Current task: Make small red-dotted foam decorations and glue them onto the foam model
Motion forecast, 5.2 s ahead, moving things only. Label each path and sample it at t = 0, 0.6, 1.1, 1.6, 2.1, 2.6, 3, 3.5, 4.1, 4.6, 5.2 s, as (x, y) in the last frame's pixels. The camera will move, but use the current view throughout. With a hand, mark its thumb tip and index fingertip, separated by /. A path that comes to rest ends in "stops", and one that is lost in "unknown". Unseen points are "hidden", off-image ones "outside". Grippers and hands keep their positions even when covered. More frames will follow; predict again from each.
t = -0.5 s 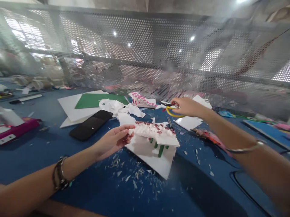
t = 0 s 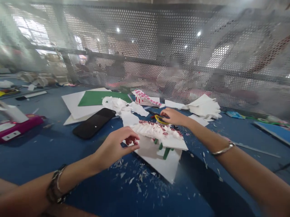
white foam model with green pillars and red-dotted roof: (159, 143) (155, 149) (151, 135) (152, 134) (151, 134) (155, 132) (157, 151) (156, 152) (157, 155) stops
pink hot glue gun: (227, 145) (227, 145) (227, 145) (227, 145) (227, 145) (227, 145) (227, 145) (227, 145) (226, 145) (224, 122) (184, 130)
small white foam piece: hidden hidden hidden hidden hidden hidden hidden (134, 130) (136, 133) (136, 134) (140, 147)
left hand: (140, 144)/(139, 142) (140, 142)/(137, 143) (133, 128)/(131, 127) (135, 133)/(135, 129) (141, 145)/(140, 143) (138, 141)/(139, 138) (136, 135)/(137, 130) (135, 134)/(136, 128) (135, 132)/(139, 132) (136, 137)/(137, 134) (142, 155)/(139, 145)
right hand: (162, 120)/(160, 118) (159, 142)/(152, 133) (167, 139)/(169, 132) (180, 145)/(175, 141) (175, 157)/(171, 136) (166, 135)/(164, 126) (175, 153)/(175, 145) (176, 158)/(171, 142) (231, 151)/(241, 162) (219, 142)/(229, 134) (188, 154)/(195, 140)

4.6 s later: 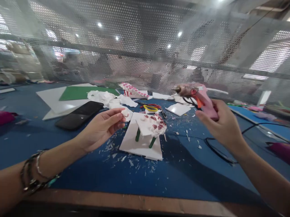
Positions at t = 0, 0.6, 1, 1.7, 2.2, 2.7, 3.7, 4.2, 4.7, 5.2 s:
pink hot glue gun: (198, 96) (168, 107) (165, 107) (167, 107) (168, 106) (167, 105) (216, 130) stops
small white foam piece: (125, 113) (128, 121) (128, 122) (129, 122) (129, 122) (129, 122) (146, 143) (148, 134) (151, 126) (153, 119)
left hand: (125, 116)/(126, 112) (131, 127)/(128, 120) (131, 129)/(127, 121) (131, 126)/(128, 120) (132, 124)/(129, 120) (132, 125)/(129, 122) (142, 143)/(146, 145) (160, 145)/(161, 138) (165, 135)/(165, 127) (156, 121)/(152, 118)
right hand: (194, 111)/(202, 105) (170, 121)/(176, 112) (168, 121)/(172, 111) (173, 120)/(175, 110) (171, 122)/(177, 110) (169, 122)/(175, 110) (211, 125)/(209, 124) (165, 147)/(162, 145) (165, 135)/(160, 135) (167, 119)/(163, 119)

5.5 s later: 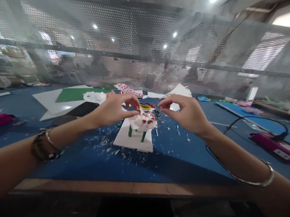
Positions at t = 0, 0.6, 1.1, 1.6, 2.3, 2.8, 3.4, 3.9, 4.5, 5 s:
small white foam piece: (139, 112) (138, 109) (111, 109) (99, 109) (104, 113) (113, 121) (120, 122) (132, 142) (146, 152) hidden
left hand: (141, 113)/(138, 110) (136, 109)/(139, 108) (109, 110)/(111, 110) (95, 109)/(97, 109) (100, 113)/(104, 112) (110, 119)/(112, 118) (120, 125)/(121, 118) (131, 145)/(133, 132) (145, 160)/(147, 139) (140, 145)/(145, 134)
right hand: (162, 109)/(158, 108) (160, 114)/(158, 115) (159, 112)/(156, 115) (154, 116)/(153, 119) (154, 118)/(154, 120) (163, 116)/(162, 114) (164, 125)/(162, 121) (159, 136)/(152, 122) (149, 158)/(143, 158) (155, 150)/(153, 150)

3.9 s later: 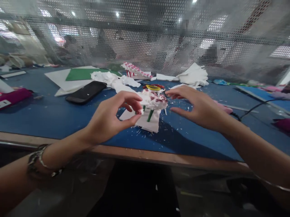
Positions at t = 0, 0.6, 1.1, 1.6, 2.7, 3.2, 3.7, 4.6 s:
small white foam piece: (142, 112) (157, 122) hidden hidden hidden hidden hidden hidden
left hand: (141, 116)/(144, 101) (155, 128)/(158, 109) (151, 114)/(157, 103) (128, 82)/(129, 81) (137, 107)/(146, 105) (137, 107)/(145, 108) (138, 107)/(142, 110) (139, 106)/(142, 107)
right hand: (169, 111)/(162, 96) (160, 126)/(153, 127) (165, 122)/(164, 121) (162, 118)/(162, 115) (156, 107)/(159, 109) (163, 114)/(157, 112) (163, 114)/(156, 108) (165, 116)/(155, 110)

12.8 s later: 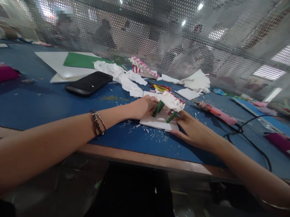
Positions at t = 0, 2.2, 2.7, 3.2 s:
white foam model with green pillars and red-dotted roof: (165, 109) (174, 111) stops
right hand: (169, 132)/(169, 123) (176, 107)/(172, 104) (174, 107)/(171, 106) (171, 108)/(170, 106)

